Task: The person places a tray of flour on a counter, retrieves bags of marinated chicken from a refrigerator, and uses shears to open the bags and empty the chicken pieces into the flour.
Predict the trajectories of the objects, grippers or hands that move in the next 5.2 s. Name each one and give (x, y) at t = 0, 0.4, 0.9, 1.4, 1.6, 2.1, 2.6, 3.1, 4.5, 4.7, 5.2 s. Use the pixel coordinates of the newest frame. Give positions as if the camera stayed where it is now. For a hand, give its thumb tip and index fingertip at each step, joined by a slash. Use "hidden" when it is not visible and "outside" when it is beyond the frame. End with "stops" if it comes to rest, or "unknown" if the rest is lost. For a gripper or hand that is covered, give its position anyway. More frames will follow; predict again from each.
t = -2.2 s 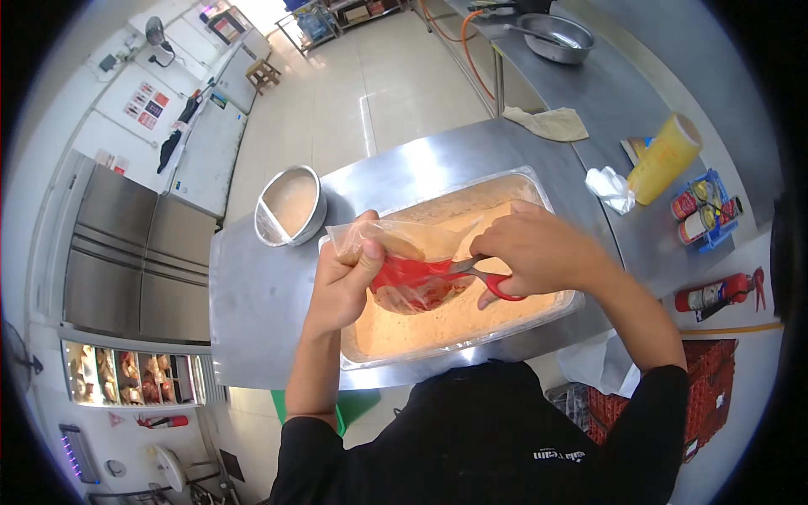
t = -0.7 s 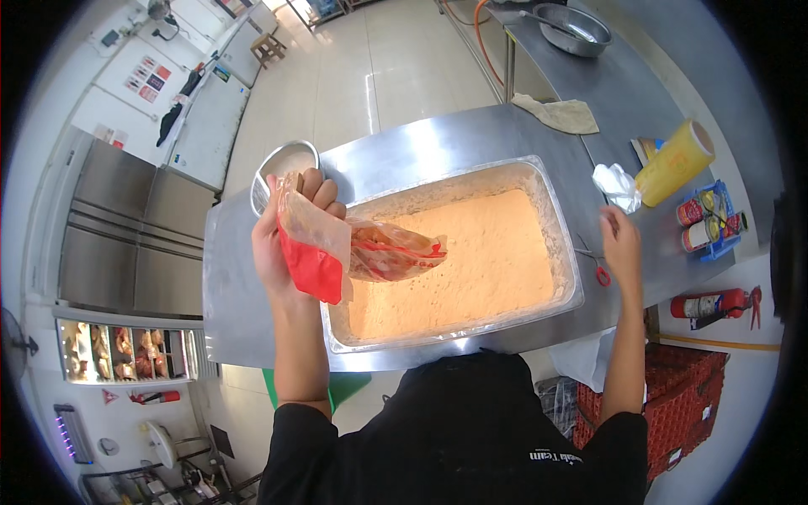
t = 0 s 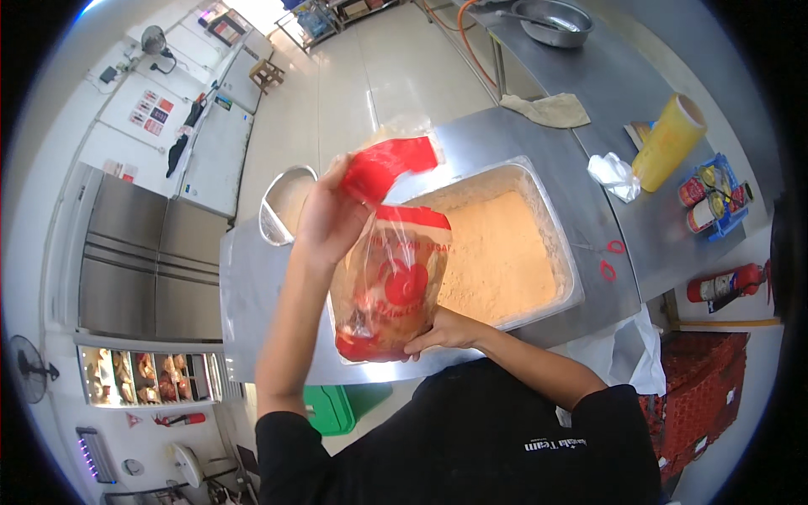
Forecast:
red and clear plastic chicken bag: (394, 278) (434, 279) (490, 294) (477, 290) (454, 292) (415, 256) (439, 239) (448, 218) (269, 427) (271, 458) (283, 464)
left hand: (339, 159)/(361, 155) (395, 265)/(402, 251) (385, 265)/(386, 247) (374, 274)/(372, 260) (380, 285)/(378, 262) (401, 263)/(392, 223) (320, 246)/(325, 222) (276, 327)/(280, 313) outside outside outside
right hand: (408, 350)/(395, 332) (364, 314)/(365, 325) (550, 286)/(538, 269) (526, 275)/(527, 265) (482, 263)/(475, 249) (381, 229)/(387, 213) (417, 205)/(437, 193) (423, 176)/(439, 161) (278, 439)/(273, 436) (272, 460)/(269, 460) (278, 457)/(278, 456)

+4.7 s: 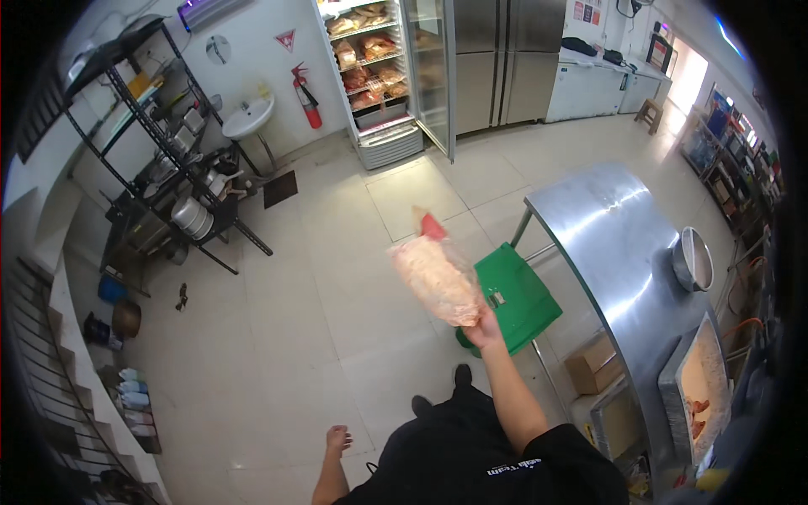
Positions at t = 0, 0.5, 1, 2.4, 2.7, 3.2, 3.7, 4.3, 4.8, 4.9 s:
red and clear plastic chicken bag: (437, 275) (398, 281) (493, 303) hidden hidden hidden hidden hidden hidden hidden
left hand: (346, 428)/(345, 429) (360, 408)/(357, 410) (365, 337)/(363, 341) (321, 243)/(320, 248) (330, 202)/(329, 207) (351, 123)/(352, 125) (361, 79)/(358, 81) (380, 75)/(379, 76) (396, 101)/(400, 104) (400, 109)/(405, 110)
right hand: (479, 295)/(465, 287) (433, 281)/(426, 278) (526, 328)/(529, 333) (438, 241)/(438, 245) (425, 175)/(426, 178) (439, 173)/(438, 177) (402, 177)/(403, 183) (406, 160)/(408, 165) (393, 167)/(394, 171) (394, 166)/(394, 171)

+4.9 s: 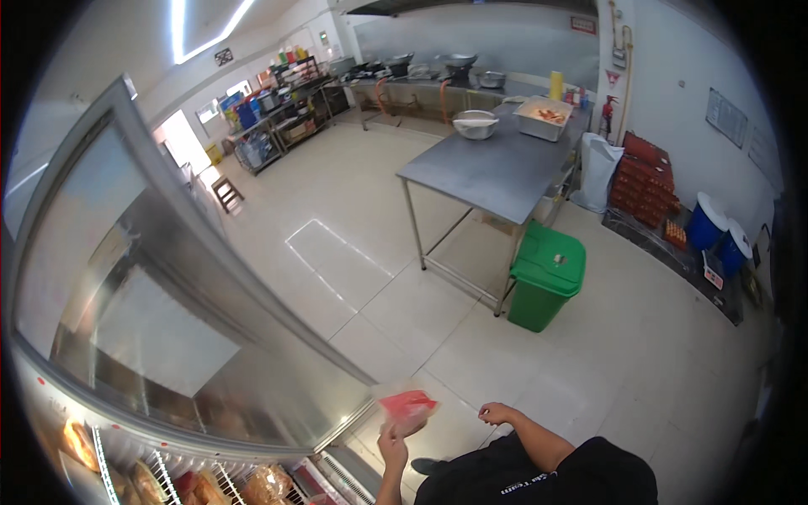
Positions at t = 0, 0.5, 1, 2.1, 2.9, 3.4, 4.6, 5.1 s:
red and clear plastic chicken bag: (407, 412) (619, 375) (669, 403) (704, 203) (641, 157) (596, 110) (568, 94) (560, 90)
left hand: (401, 428)/(399, 421) (611, 360)/(616, 355) (632, 357)/(632, 352) (611, 282)/(607, 284) (606, 195)/(603, 199) (604, 121)/(598, 119) (578, 101)/(570, 98) (572, 103)/(564, 98)
right hand: (479, 416)/(480, 417) (600, 376)/(584, 380) (662, 400)/(658, 383) (713, 216)/(710, 217) (649, 161)/(648, 161) (611, 115)/(606, 114) (575, 99)/(571, 96) (573, 93)/(566, 92)

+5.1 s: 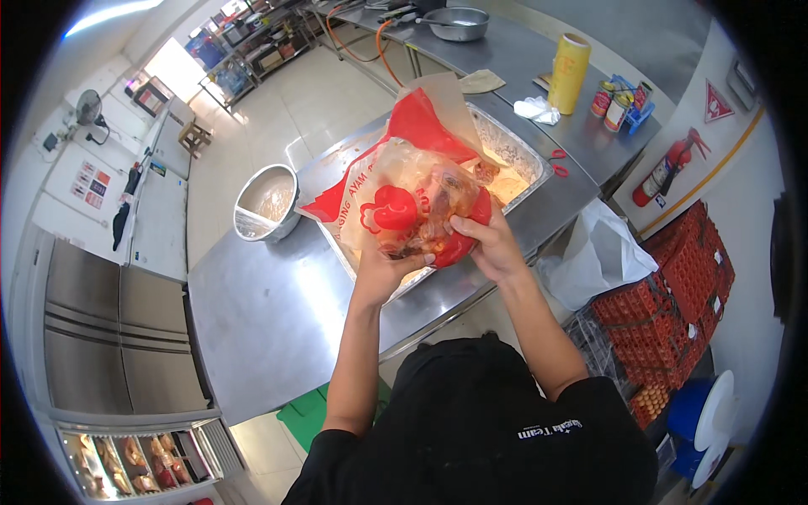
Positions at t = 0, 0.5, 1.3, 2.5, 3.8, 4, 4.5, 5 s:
red and clear plastic chicken bag: (410, 192) (411, 188) (408, 164) (452, 114) (528, 264) (512, 310) (393, 492) (340, 476)
left hand: (434, 259)/(420, 220) (443, 241)/(444, 217) (429, 262)/(440, 244) (435, 266)/(446, 246) (503, 296)/(516, 268) (506, 342)/(520, 312) (416, 498)/(406, 489) outside
right hand: (456, 221)/(452, 189) (463, 184)/(464, 158) (433, 125)/(422, 117) (502, 62)/(495, 54) (542, 257)/(514, 264) (519, 289)/(495, 298) (385, 467)/(372, 455) (326, 476)/(325, 469)

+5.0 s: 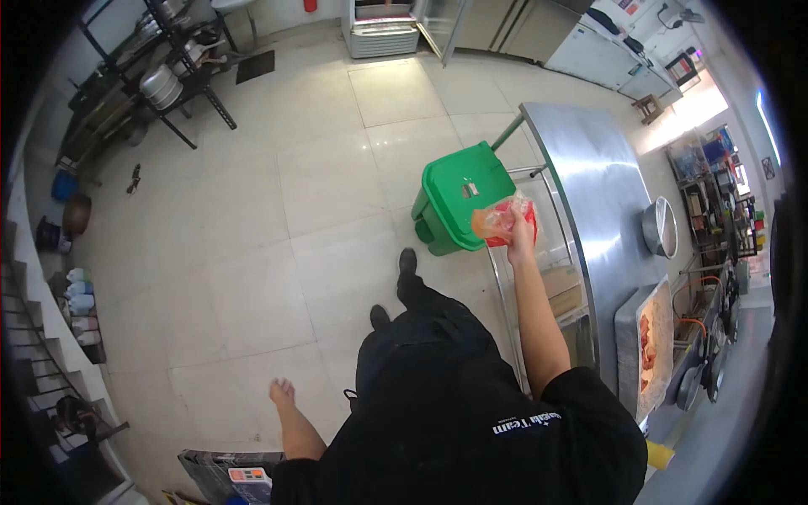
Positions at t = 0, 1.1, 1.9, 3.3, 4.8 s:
red and clear plastic chicken bag: (505, 221) (474, 166) (446, 132) hidden hidden
left hand: (274, 378)/(276, 376) (322, 193)/(318, 194) (257, 102)/(259, 104) (240, 36)/(241, 39) (239, 7)/(240, 8)
right hand: (510, 206)/(507, 203) (468, 190)/(475, 180) (382, 89)/(384, 91) (327, 18)/(329, 21) outside

